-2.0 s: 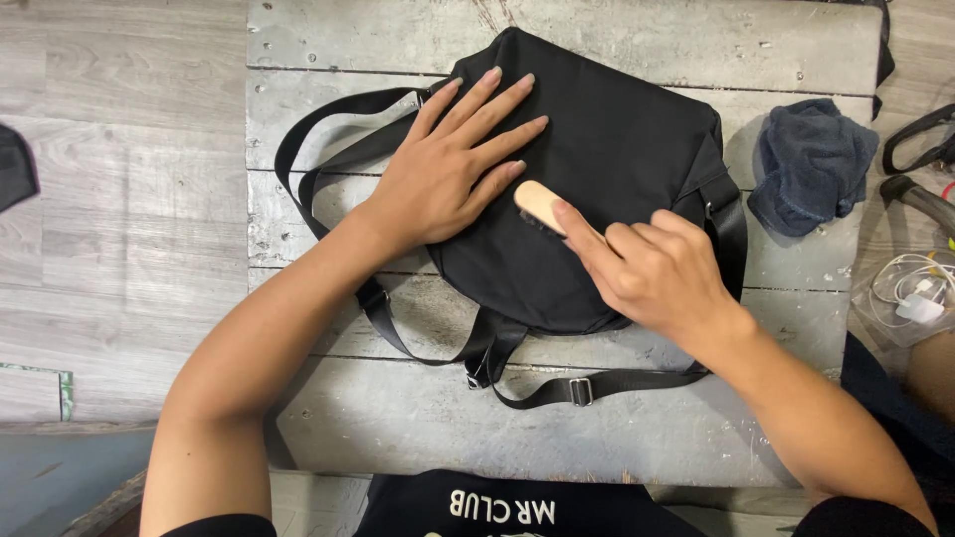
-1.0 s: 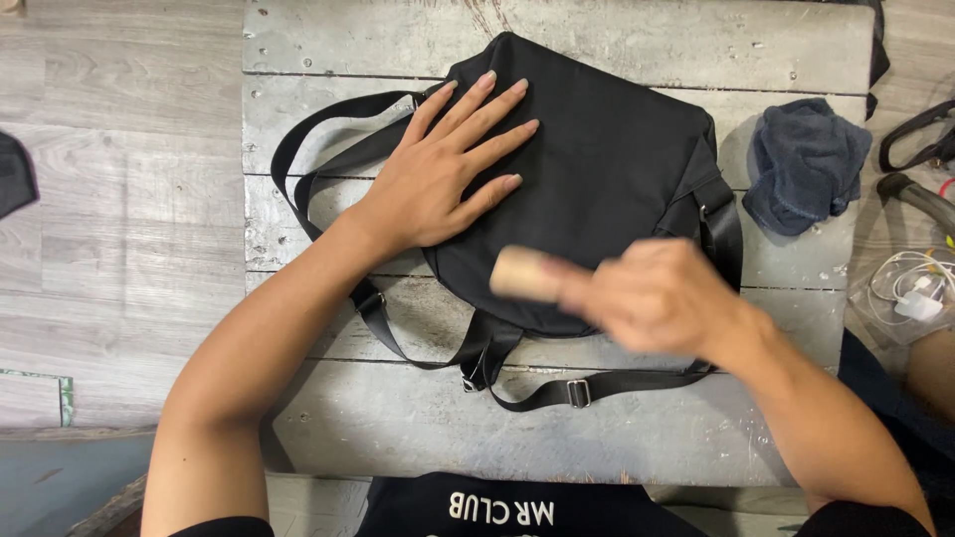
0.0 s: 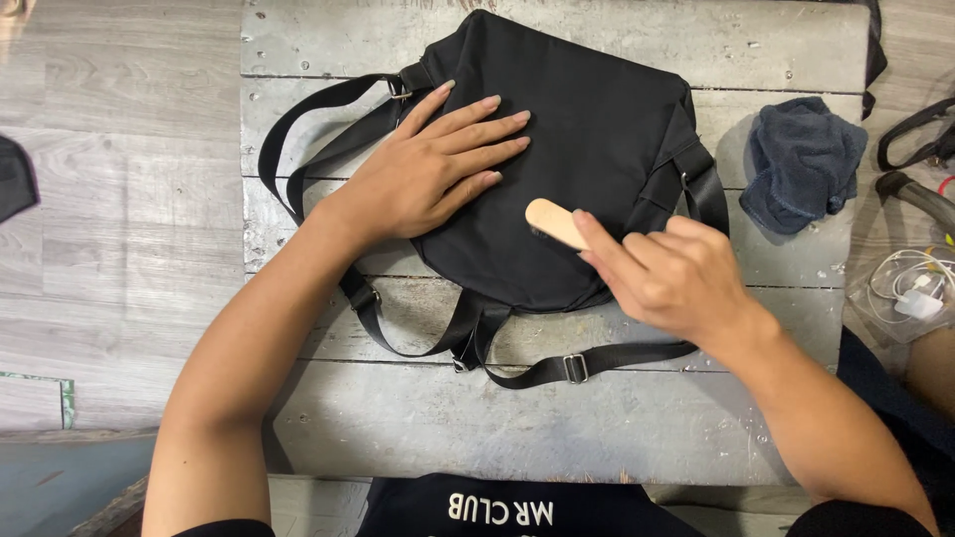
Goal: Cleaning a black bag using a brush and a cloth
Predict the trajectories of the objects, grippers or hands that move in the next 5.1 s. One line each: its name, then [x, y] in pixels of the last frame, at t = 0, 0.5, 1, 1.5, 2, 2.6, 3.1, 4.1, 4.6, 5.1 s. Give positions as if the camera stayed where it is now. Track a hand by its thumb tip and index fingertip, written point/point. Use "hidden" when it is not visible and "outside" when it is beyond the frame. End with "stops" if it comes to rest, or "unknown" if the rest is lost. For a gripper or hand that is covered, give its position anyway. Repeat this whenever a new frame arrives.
black backpack: [543, 161] [544, 161] [545, 159] [542, 155] [539, 157] [528, 147] [523, 144] [525, 149] [520, 149] [542, 171]
wooden brush: [582, 237] [596, 221] [584, 303] [589, 305] [601, 286] [620, 223] [608, 261] [773, 120] [716, 149] [716, 149]
dark blue cloth: [803, 163] [803, 163] [803, 163] [803, 163] [803, 163] [803, 163] [803, 163] [803, 163] [803, 163] [692, 125]
left hand: [496, 179]/[526, 139] [495, 179]/[528, 138] [496, 179]/[527, 139] [494, 174]/[524, 134] [489, 169]/[521, 136] [476, 158]/[507, 121] [474, 157]/[505, 120] [476, 158]/[504, 122] [461, 122]/[473, 64] [483, 158]/[488, 95]
right hand: [590, 245]/[577, 212] [603, 231]/[597, 198] [602, 318]/[571, 293] [605, 323]/[573, 288] [618, 302]/[588, 285] [635, 233]/[612, 210] [632, 268]/[604, 267] [758, 133]/[774, 92] [753, 126]/[812, 63] [650, 117]/[667, 89]

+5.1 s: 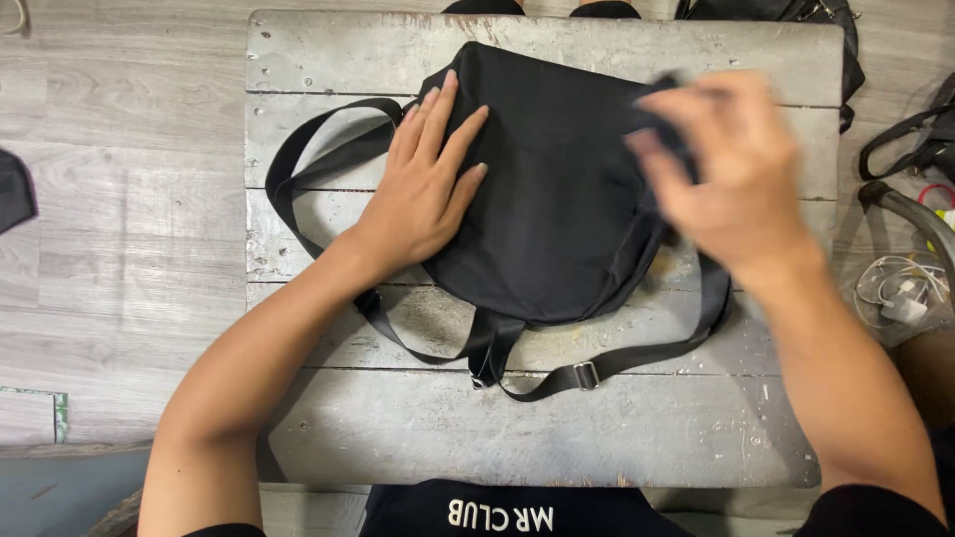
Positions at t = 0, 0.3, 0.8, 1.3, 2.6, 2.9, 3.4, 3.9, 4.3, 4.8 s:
black backpack: [537, 182] [533, 188] [539, 192] [537, 195] [537, 192] [536, 199] [542, 197] [547, 199] [505, 160] [503, 155]
wooden brush: [700, 160] [700, 160] [700, 160] [700, 160] [700, 160] [700, 160] [700, 160] [703, 155] [735, 134] [618, 239]
dark blue cloth: [675, 137] [505, 165] [464, 182] [501, 151] [532, 301] [589, 150] [809, 114] [798, 125] stops
left hand: [480, 169]/[485, 110] [418, 146]/[448, 76] [435, 160]/[454, 81] [420, 149]/[454, 85] [422, 141]/[462, 84] [424, 141]/[462, 86] [421, 142]/[480, 90] [511, 219]/[540, 170] [460, 155]/[480, 107] [516, 224]/[540, 157]
right hand: [637, 130]/[652, 105] [475, 200]/[477, 166] [465, 194]/[436, 191] [494, 159]/[478, 157] [590, 331]/[510, 315] [584, 171]/[564, 144] [792, 99]/[830, 41] [717, 191]/[714, 153] [743, 165]/[744, 152] [609, 253]/[619, 205]

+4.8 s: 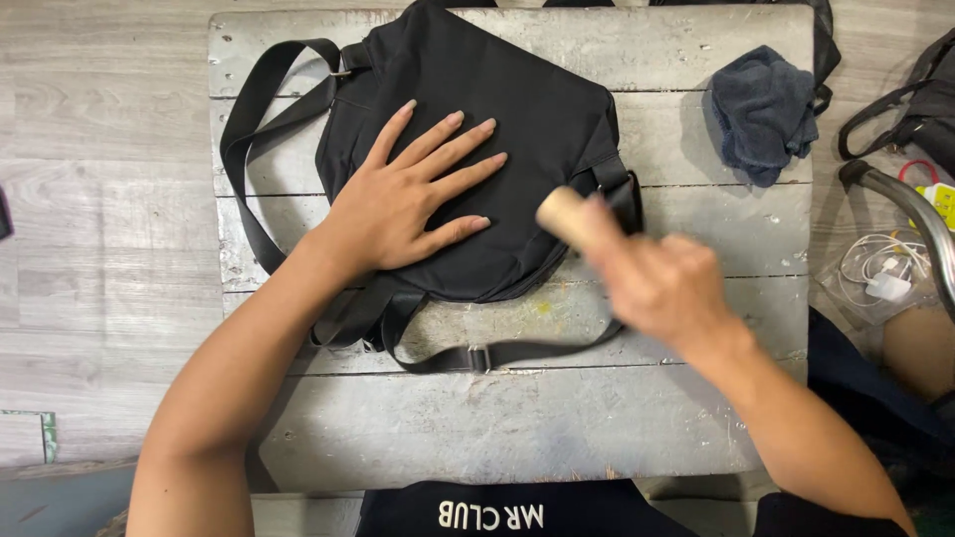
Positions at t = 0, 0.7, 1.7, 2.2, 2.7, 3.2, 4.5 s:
wooden brush: [588, 236] [569, 262] [548, 270] [535, 282] [604, 200] [574, 228] [556, 278]
right hand: [583, 249]/[589, 201] [583, 268]/[571, 228] [570, 275]/[551, 261] [563, 283]/[533, 271] [619, 214]/[610, 189] [587, 238]/[574, 218] [574, 287]/[550, 270]

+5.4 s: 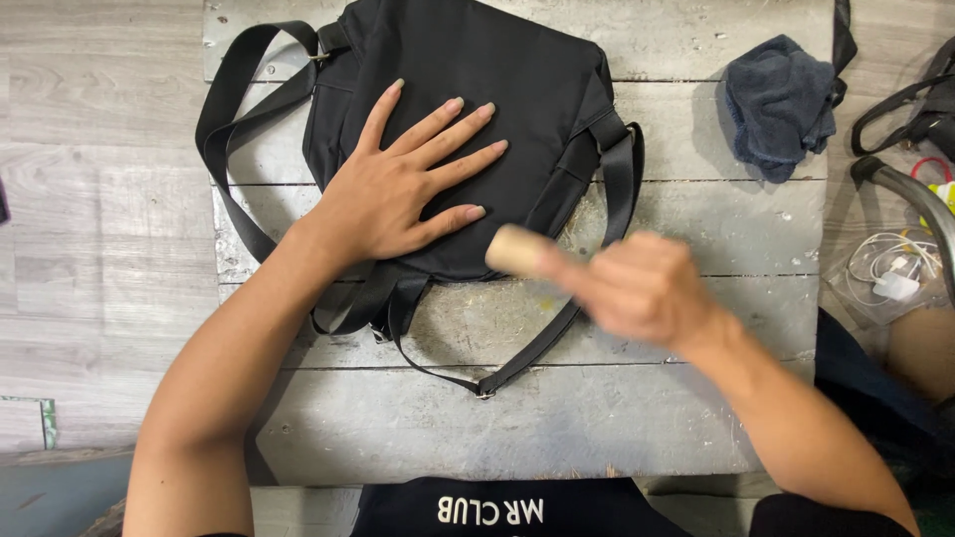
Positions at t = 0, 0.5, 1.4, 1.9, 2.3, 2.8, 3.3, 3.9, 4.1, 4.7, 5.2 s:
wooden brush: [548, 264] [583, 210] [556, 250] [593, 198] [557, 256] [617, 179] [606, 182] [627, 164] [583, 216] [609, 181] [566, 279]
right hand: [582, 267]/[545, 252] [604, 219]/[584, 198] [581, 253]/[552, 240] [602, 215]/[598, 185] [583, 267]/[560, 245] [627, 197]/[624, 174] [621, 194]/[608, 172] [639, 185]/[635, 159] [600, 227]/[586, 212] [622, 200]/[610, 185] [576, 289]/[560, 276]

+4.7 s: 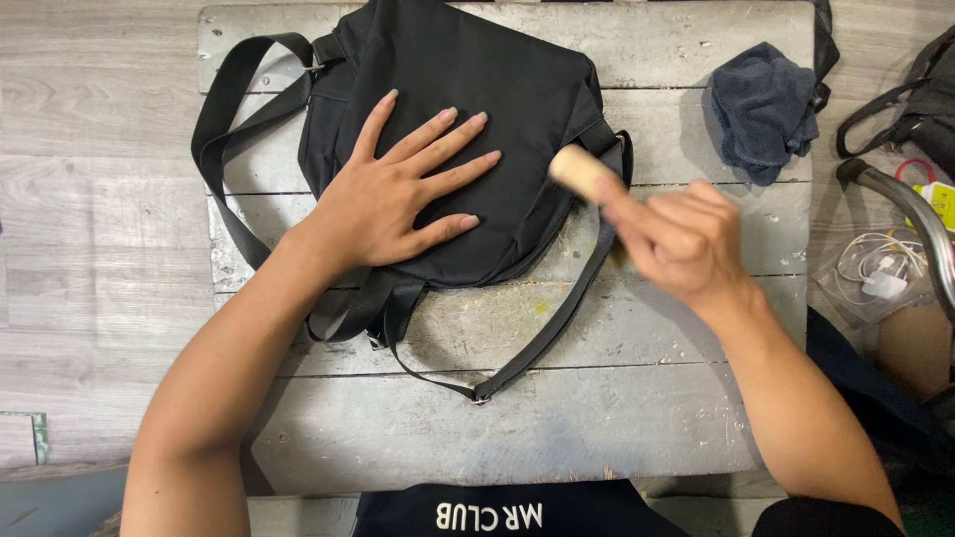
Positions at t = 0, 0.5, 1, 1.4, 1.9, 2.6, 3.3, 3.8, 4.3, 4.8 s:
wooden brush: [600, 186] [559, 283] [661, 170] [658, 158] [652, 167] stops
dark blue cloth: [764, 112] [764, 112] [764, 112] [764, 112] [760, 98] [560, 184] [514, 318] [740, 124] [740, 133] [735, 138]
left hand: [475, 223]/[501, 155] [475, 222]/[501, 153] [477, 223]/[503, 154] [476, 225]/[502, 156] [472, 224]/[498, 155] [473, 231]/[501, 158] [473, 233]/[501, 160] [589, 347]/[545, 317] [442, 248]/[445, 229] [398, 148]/[372, 118]
right hand: [613, 204]/[601, 190] [569, 292]/[553, 279] [679, 197]/[686, 159] [656, 185]/[664, 139] [752, 122]/[749, 68] [556, 212]/[542, 186] [502, 348]/[486, 323] [722, 133]/[733, 90] [706, 141]/[720, 113] [637, 173]/[669, 167]

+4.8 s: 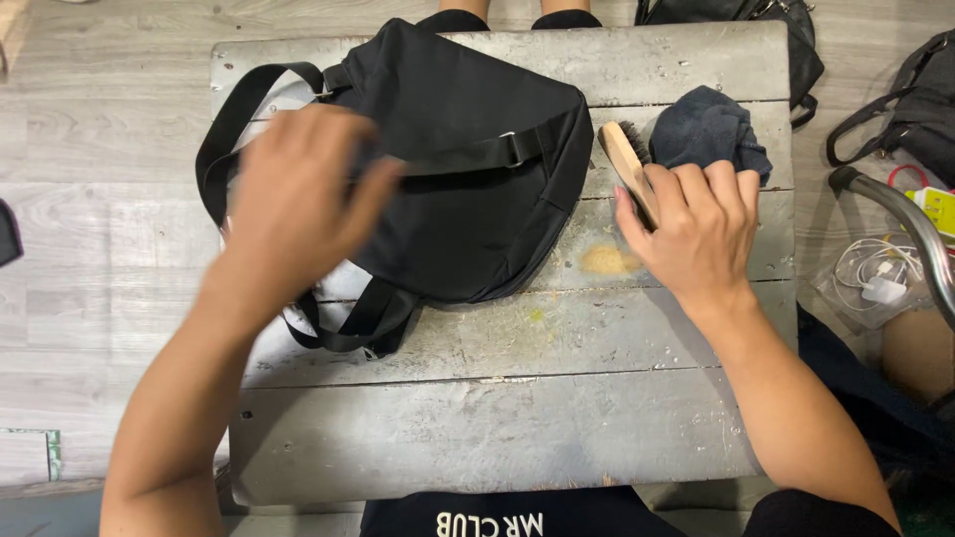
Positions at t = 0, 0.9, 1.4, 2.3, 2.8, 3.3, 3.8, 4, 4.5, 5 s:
black backpack: [448, 164] [423, 191] [420, 195] stops
wooden brush: [634, 176] [560, 268] [593, 186] [537, 280] [571, 207] [589, 186] [573, 175] [559, 191] [550, 232] [515, 251]
left hand: [393, 165]/[369, 139] [490, 213]/[464, 189] [489, 220]/[465, 198] [487, 222]/[463, 200] [487, 217]/[463, 198] [488, 219]/[466, 200] [491, 219]/[466, 197] [489, 222]/[463, 197] [480, 201]/[462, 196] [469, 208]/[459, 215]
right hand: [621, 184]/[651, 178] [551, 283]/[547, 234] [590, 205]/[589, 164] [536, 289]/[516, 256] [574, 224]/[562, 175] [588, 211]/[573, 171] [574, 201]/[557, 165] [573, 211]/[546, 178] [567, 239]/[531, 225] [525, 263]/[493, 245]

